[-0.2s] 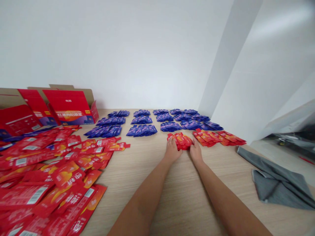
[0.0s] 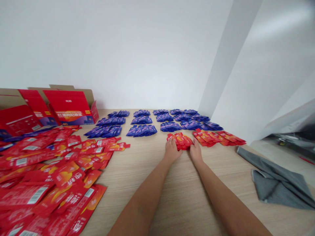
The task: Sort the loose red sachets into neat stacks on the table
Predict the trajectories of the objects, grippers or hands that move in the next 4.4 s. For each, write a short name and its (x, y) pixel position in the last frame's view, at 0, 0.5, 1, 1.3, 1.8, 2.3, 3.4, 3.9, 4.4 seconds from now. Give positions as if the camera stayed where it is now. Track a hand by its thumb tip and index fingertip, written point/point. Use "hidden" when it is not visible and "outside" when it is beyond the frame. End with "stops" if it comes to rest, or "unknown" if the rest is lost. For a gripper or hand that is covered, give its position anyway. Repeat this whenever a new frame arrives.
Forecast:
left hand: (180, 150)/(175, 139) (179, 151)/(174, 138) (175, 150)/(173, 138) (170, 149)/(169, 138) (167, 147)/(170, 139) (166, 143)/(168, 135) (173, 151)/(172, 138) unknown
right hand: (191, 145)/(192, 137) (191, 144)/(192, 137) (191, 144)/(192, 137) (191, 144)/(192, 137) (191, 144)/(192, 137) (178, 141)/(176, 139) (193, 141)/(191, 142) (194, 143)/(192, 144) (198, 144)/(197, 142)

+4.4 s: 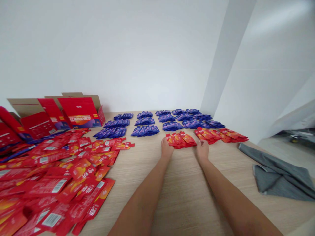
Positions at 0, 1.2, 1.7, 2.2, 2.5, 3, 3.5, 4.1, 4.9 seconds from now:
red sachet with orange print: (123, 146) (123, 146) (123, 146) (123, 146) (123, 146) (123, 146) (126, 150) (120, 172) (124, 176)
right hand: (200, 141)/(199, 140) (147, 169)/(146, 165) unknown

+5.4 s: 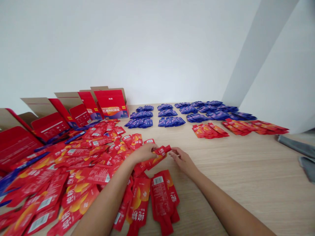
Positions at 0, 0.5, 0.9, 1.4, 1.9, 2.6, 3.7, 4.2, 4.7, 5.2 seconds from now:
red sachet with orange print: (158, 156) (176, 154) (172, 145) (180, 147) (177, 154) (177, 154) hidden (187, 159) stops
red sachet with orange print: (150, 142) (150, 142) (150, 142) (152, 145) (155, 145) (160, 144) (177, 149) (185, 153) (191, 154) (206, 157)
red sachet with orange print: hidden (143, 150) (143, 150) (143, 150) (143, 150) (143, 150) (143, 150) (145, 149) (147, 146) (169, 156)
left hand: (157, 156)/(159, 156) (179, 157)/(176, 162) (176, 154)/(171, 153) (156, 157)/(155, 145) (156, 153)/(159, 150) (162, 147)/(166, 146) (184, 161)/(175, 172) (144, 150)/(145, 148) (144, 148)/(149, 146) (165, 149)/(164, 155)
right hand: (171, 153)/(169, 150) (179, 146)/(179, 151) (172, 149)/(172, 154) (184, 147)/(182, 152) (181, 150)/(179, 149) (176, 151)/(173, 148) (180, 144)/(179, 150) (186, 147)/(184, 153) (193, 146)/(192, 146) (171, 154)/(170, 152)

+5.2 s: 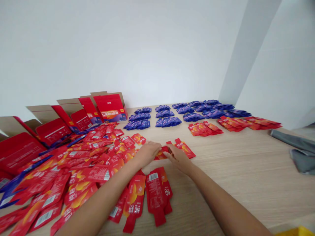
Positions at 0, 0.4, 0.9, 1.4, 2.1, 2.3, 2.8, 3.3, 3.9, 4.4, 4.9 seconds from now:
red sachet with orange print: (162, 153) (164, 154) (186, 141) (185, 148) stops
red sachet with orange print: (139, 139) (139, 139) (142, 140) (150, 139) (157, 146) (162, 145) (167, 139) (188, 142) (186, 146) (191, 148) (191, 148)
red sachet with orange print: (155, 193) (155, 193) (155, 193) (155, 193) (155, 193) (155, 193) (155, 193) (156, 203) (158, 173) (157, 154) (153, 155)
left hand: (159, 148)/(159, 153) (166, 155)/(161, 155) (141, 143)/(146, 137) (149, 141)/(151, 141) (159, 132)/(159, 139) (161, 135)/(166, 139) (174, 148)/(168, 155) (145, 212)/(170, 193) (157, 182)/(160, 166) (156, 151)/(154, 148) (160, 144)/(162, 148)
right hand: (165, 152)/(165, 150) (172, 143)/(173, 152) (192, 138)/(189, 137) (191, 142)/(188, 144) (162, 154)/(165, 157) (164, 151)/(167, 156) (172, 142)/(176, 153) (194, 139)/(193, 144) (188, 140)/(186, 140) (167, 149)/(167, 150) (164, 156)/(167, 160)

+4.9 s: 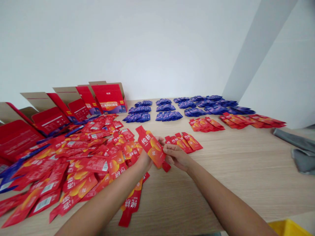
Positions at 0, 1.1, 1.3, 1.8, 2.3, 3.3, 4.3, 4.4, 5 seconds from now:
red sachet with orange print: (152, 148) (190, 132) (187, 142) (188, 142) (189, 141) hidden hidden hidden hidden
red sachet with orange print: (166, 166) (161, 161) (162, 161) (159, 151) (157, 143) (184, 139) (188, 142) stops
red sachet with orange print: (133, 197) (133, 197) (133, 197) (133, 197) (133, 197) (134, 195) (135, 159) (138, 153) (154, 144)
left hand: (160, 137)/(162, 142) (159, 165)/(165, 154) (160, 169)/(168, 158) (162, 143)/(158, 145) (153, 129)/(148, 133) (142, 193)/(147, 176) (128, 172)/(137, 157) (126, 169)/(137, 155) (145, 146)/(138, 131)
right hand: (163, 151)/(166, 154) (194, 130)/(192, 137) (192, 136)/(192, 143) (176, 139)/(174, 141) (162, 146)/(157, 158) (185, 137)/(186, 149) (174, 141)/(175, 146) (168, 143)/(170, 149) (164, 145)/(167, 151)

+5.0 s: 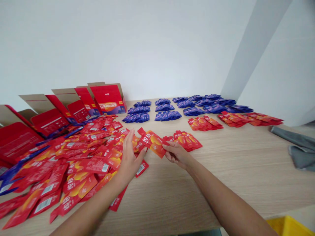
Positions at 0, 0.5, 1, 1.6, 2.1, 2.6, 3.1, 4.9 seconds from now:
red sachet with orange print: (166, 140) (166, 140) (166, 140) (166, 140) (166, 140) (166, 140) (166, 140) (177, 149)
red sachet with orange print: (196, 142) (196, 142) (196, 142) hidden hidden hidden hidden (181, 143)
red sachet with orange print: (187, 140) (187, 140) (187, 140) (187, 140) (187, 140) hidden hidden (179, 139)
red sachet with orange print: (153, 143) (157, 143) (196, 127) (192, 139) (190, 139) (202, 140) (202, 140) (178, 137)
red sachet with orange print: (141, 168) (141, 168) (141, 168) (144, 165) (148, 158) (155, 155) (168, 137) (175, 137)
left hand: (144, 146)/(137, 131) (168, 155)/(164, 161) (151, 151)/(147, 155) (139, 174)/(148, 164) (146, 159)/(149, 160) (157, 146)/(156, 151) (158, 140)/(155, 143) (174, 142)/(170, 140)
right hand: (163, 144)/(166, 150) (161, 145)/(164, 154) (199, 128)/(197, 131) (197, 137)/(198, 137) (195, 137)/(195, 138) (170, 142)/(169, 146) (177, 133)/(177, 141) (183, 135)/(181, 137)

